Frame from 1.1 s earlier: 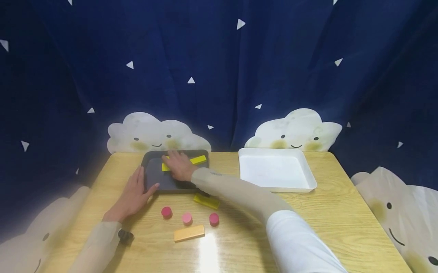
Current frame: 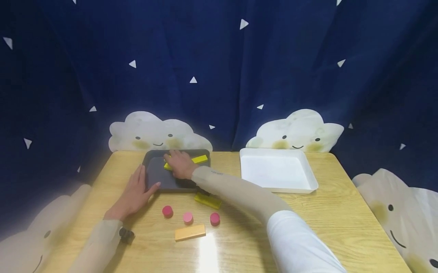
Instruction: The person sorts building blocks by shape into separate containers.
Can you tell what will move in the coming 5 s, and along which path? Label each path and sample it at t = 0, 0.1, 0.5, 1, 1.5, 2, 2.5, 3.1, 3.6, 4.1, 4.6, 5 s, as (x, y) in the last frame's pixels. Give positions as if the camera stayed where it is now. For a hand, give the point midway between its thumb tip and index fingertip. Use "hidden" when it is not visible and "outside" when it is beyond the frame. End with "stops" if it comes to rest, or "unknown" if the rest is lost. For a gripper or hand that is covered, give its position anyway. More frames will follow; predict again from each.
right hand: (172, 164) (173, 164) (174, 164) (181, 166) (189, 171) (198, 180) (207, 195) (212, 199) (211, 201) (216, 201) (220, 201) (221, 202)

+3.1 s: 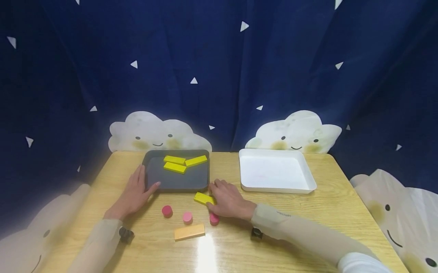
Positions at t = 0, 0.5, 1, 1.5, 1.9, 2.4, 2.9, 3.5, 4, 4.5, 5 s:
yellow rectangular block: (205, 199) (205, 199) (209, 198) (212, 199) (214, 199) (216, 198) (215, 191) (205, 182) (196, 173) (193, 168) (192, 168)
right hand: (212, 199) (211, 201) (216, 201) (220, 201) (221, 201) (223, 200) (222, 192) (212, 181) (203, 172) (199, 167) (197, 167)

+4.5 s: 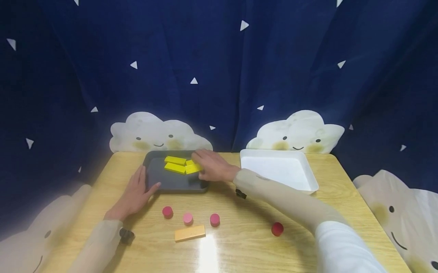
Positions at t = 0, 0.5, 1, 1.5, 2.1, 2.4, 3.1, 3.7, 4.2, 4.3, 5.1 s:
right hand: (200, 167) (197, 167) (197, 168) (197, 166) (199, 167) (201, 168) (205, 173) (206, 184) (203, 202) (202, 205) (193, 233)

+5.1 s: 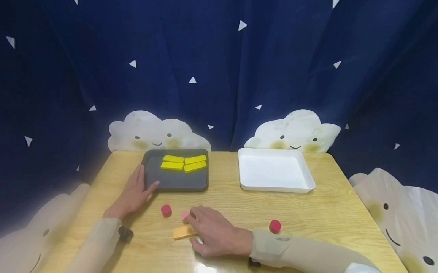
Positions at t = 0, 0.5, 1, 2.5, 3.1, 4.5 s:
orange rectangular block: (186, 231) (184, 232) (183, 232) (188, 238) (193, 235) (195, 195)
right hand: (191, 231) (191, 234) (192, 233) (199, 238) (203, 234) (203, 195)

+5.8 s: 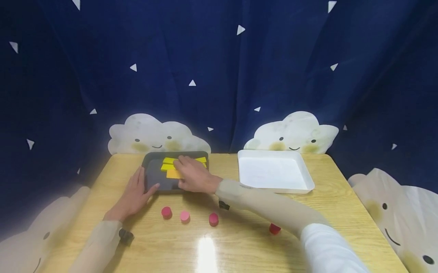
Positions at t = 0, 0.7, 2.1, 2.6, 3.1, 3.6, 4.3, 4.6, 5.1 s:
right hand: (181, 174) (176, 174) (183, 172) (194, 173) (218, 176) (252, 179) (287, 181) (295, 180) (299, 174)

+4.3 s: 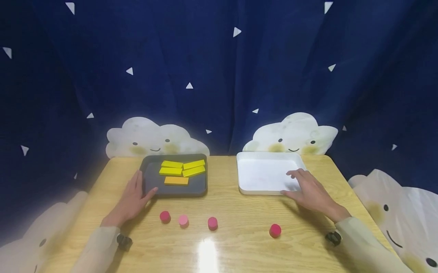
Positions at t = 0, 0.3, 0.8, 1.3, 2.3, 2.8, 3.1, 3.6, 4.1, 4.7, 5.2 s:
red cylinder block: (165, 217) (165, 217) (165, 217) (165, 217) (165, 217) (165, 217) (165, 216) (165, 216) (165, 216) (172, 201) (195, 183)
left hand: (151, 180) (151, 180) (151, 180) (151, 179) (159, 194) (166, 213) (169, 216) (170, 218) (170, 219) (176, 204) (199, 184)
right hand: (286, 183) (295, 182) (299, 175) unknown

